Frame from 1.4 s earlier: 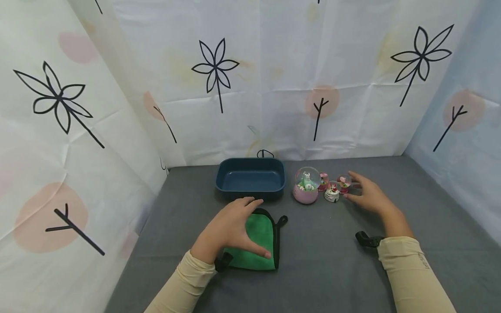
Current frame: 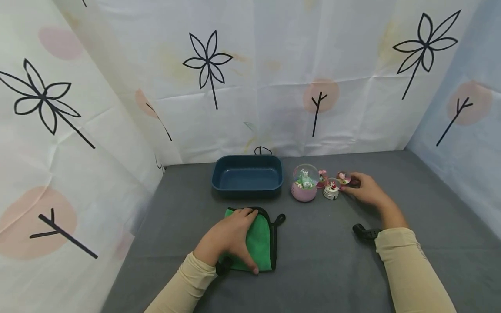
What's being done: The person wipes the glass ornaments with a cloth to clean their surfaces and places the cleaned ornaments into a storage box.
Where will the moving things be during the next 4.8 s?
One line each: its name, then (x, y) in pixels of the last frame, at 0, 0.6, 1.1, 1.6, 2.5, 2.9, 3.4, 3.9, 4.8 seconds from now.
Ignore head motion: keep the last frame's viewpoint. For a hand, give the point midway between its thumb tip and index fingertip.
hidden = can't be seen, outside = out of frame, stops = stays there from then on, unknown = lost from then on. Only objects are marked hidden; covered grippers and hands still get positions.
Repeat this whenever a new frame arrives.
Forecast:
green cloth with black trim: (257, 238) (256, 238) (256, 238) (256, 237) (250, 231) (250, 222) (250, 212) (251, 213) (252, 217)
small snow globe with pink base: (344, 180) (344, 179) (343, 179) (345, 176) (347, 155) (332, 160) (296, 186) (276, 202) (269, 207)
left hand: (258, 239) (259, 238) (258, 238) (258, 239) (253, 231) (256, 217) (255, 206) (254, 207) (260, 209)
right hand: (345, 183) (345, 183) (344, 184) (346, 181) (347, 160) (334, 166) (301, 191) (281, 204) (269, 211)

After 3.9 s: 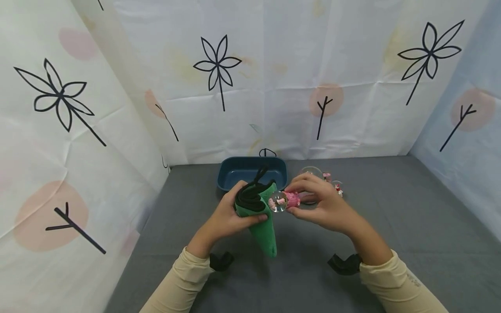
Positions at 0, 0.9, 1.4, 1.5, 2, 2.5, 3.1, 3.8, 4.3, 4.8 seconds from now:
small snow globe with pink base: (283, 202) (276, 207) (273, 203) stops
right hand: (287, 204) (276, 210) stops

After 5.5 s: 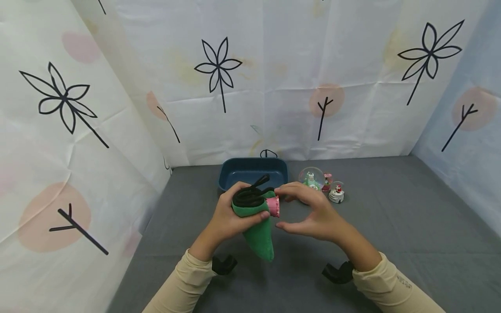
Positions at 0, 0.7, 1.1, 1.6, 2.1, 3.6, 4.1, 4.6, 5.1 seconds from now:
small snow globe with pink base: (272, 206) (273, 205) (271, 204) (272, 206) (297, 194) (281, 202) (276, 208) (274, 207) (272, 203)
right hand: (276, 210) (278, 209) (278, 210) (278, 210) (291, 184) (281, 202) (278, 214) (276, 210) (275, 205)

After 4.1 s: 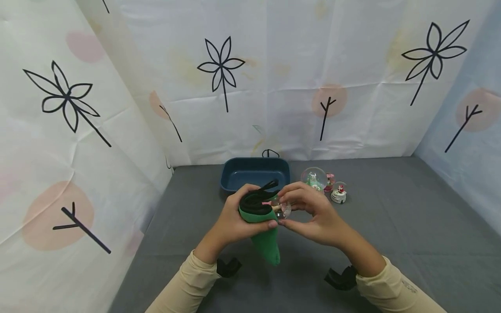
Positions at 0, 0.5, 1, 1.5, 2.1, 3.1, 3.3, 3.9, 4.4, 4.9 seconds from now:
left hand: (269, 209) (264, 205) (263, 204) stops
right hand: (281, 215) (279, 210) (278, 205) (281, 205) (278, 209) (277, 214) (279, 212) (279, 209) (277, 214) (277, 214)

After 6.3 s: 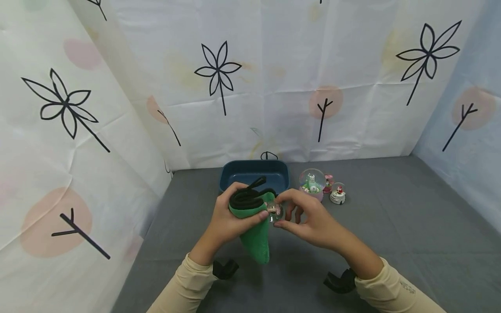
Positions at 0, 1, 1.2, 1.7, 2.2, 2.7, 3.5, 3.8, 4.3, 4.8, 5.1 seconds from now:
green cloth with black trim: (252, 214) (249, 208) (246, 206) (231, 204) (226, 202) (223, 201) (225, 202) (226, 202) (230, 203) stops
small snow globe with pink base: (275, 211) (289, 183) (288, 180) (269, 178) (266, 180) (264, 184) stops
left hand: (258, 205) (252, 199) (248, 197) (233, 192) (226, 189) (225, 189) (227, 190) (228, 190) (232, 192) stops
right hand: (274, 217) (293, 189) (293, 185) (273, 176) (264, 175) (263, 180) (266, 184) (265, 183) (274, 182) (308, 177) (324, 170)

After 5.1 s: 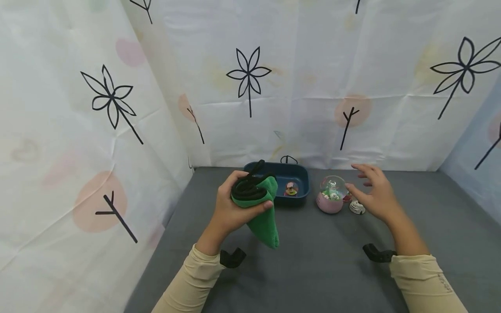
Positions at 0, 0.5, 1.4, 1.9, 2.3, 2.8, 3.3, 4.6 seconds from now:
small snow globe with white base: (357, 206) (357, 206) (357, 206) (359, 203) (360, 202) (361, 201) (364, 188) (334, 182)
right hand: (349, 177) (358, 182) (359, 198) (359, 203) (358, 204) (358, 203) (362, 186) (338, 181)

